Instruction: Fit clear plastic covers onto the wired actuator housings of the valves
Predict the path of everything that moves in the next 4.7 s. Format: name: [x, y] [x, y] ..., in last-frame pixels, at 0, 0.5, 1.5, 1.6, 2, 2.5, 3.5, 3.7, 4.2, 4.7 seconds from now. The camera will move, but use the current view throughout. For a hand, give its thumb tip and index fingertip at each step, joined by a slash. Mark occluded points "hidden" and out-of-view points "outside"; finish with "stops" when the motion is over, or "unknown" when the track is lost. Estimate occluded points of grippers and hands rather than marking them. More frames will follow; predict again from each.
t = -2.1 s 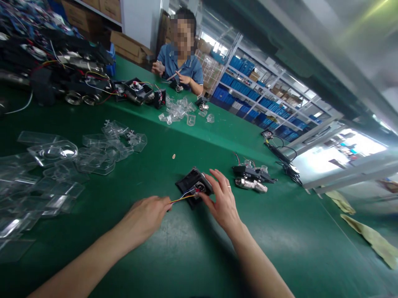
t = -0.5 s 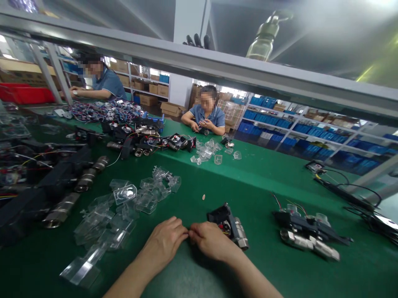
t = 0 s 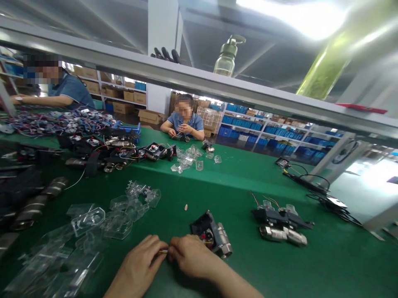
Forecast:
left hand: [164, 250]/[169, 253] [165, 249]/[165, 263] [166, 241]/[155, 256] [165, 240]/[155, 256] [165, 245]/[168, 242] [165, 248]/[155, 271] [164, 245]/[161, 262] [166, 241]/[161, 259] [169, 235]/[161, 253] [168, 241]/[164, 249]
right hand: [172, 250]/[172, 258] [171, 251]/[168, 254] [168, 252]/[167, 254] [167, 250]/[166, 253] [168, 244]/[167, 251] [167, 252]/[166, 258] [169, 250]/[165, 260] [168, 249]/[164, 256] [166, 245]/[164, 257] [168, 243]/[167, 251]

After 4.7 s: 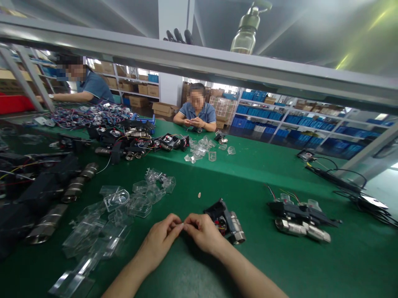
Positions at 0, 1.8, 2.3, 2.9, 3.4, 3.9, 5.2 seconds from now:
left hand: [184, 223]/[181, 230] [181, 220]/[175, 229] [184, 223]/[184, 217] [181, 221]/[177, 233] [182, 220]/[176, 232] [180, 216]/[175, 233] [169, 191]/[177, 178]

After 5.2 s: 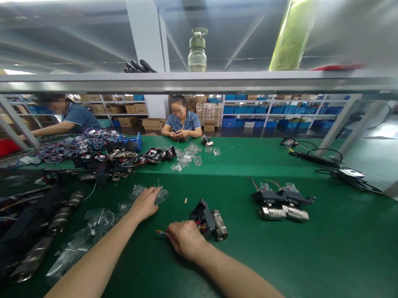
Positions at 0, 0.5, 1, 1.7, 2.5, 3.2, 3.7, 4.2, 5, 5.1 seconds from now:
clear plastic cover: [161, 195] [149, 234] [144, 255] [155, 232] [158, 238] [158, 239] [158, 240] [159, 241] stops
left hand: [153, 203]/[161, 189] [145, 230]/[145, 220] [146, 266]/[153, 231] [164, 234]/[159, 220] [166, 245]/[159, 228] [163, 247]/[157, 229] [160, 246]/[157, 230] [158, 247]/[159, 231] stops

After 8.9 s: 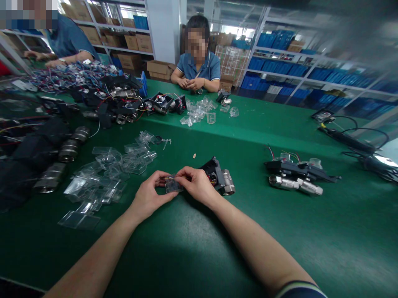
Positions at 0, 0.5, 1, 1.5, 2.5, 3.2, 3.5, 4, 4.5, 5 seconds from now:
clear plastic cover: [173, 185] [170, 184] [173, 184] [174, 185] [175, 187] [176, 187] [177, 187] [177, 188] [180, 187] [182, 186]
left hand: [178, 191]/[172, 178] [177, 191]/[171, 177] [176, 190]/[166, 175] [177, 191]/[166, 177] [177, 194]/[168, 179] [179, 195]/[171, 180] [181, 195]/[173, 179] [181, 195]/[174, 180] [184, 194]/[179, 180] [185, 193]/[184, 175]
right hand: [176, 178]/[175, 180] [176, 179]/[173, 180] [176, 179]/[171, 178] [178, 178]/[173, 179] [178, 180]/[176, 180] [179, 180]/[174, 181] [179, 180]/[177, 180] [178, 182]/[177, 183] [188, 181]/[183, 173] [190, 178]/[186, 173]

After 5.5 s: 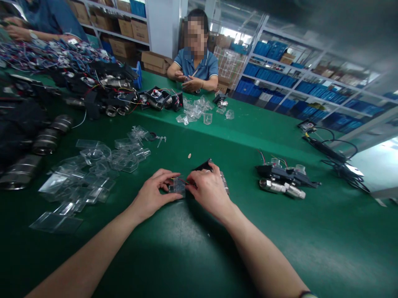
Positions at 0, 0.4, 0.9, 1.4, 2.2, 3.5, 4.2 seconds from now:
clear plastic cover: [177, 186] [178, 188] [177, 188] [176, 193] stops
left hand: [182, 194]/[181, 176] [181, 195]/[177, 175] [181, 194]/[175, 178] [174, 189]/[178, 180] [175, 191]/[178, 180] stops

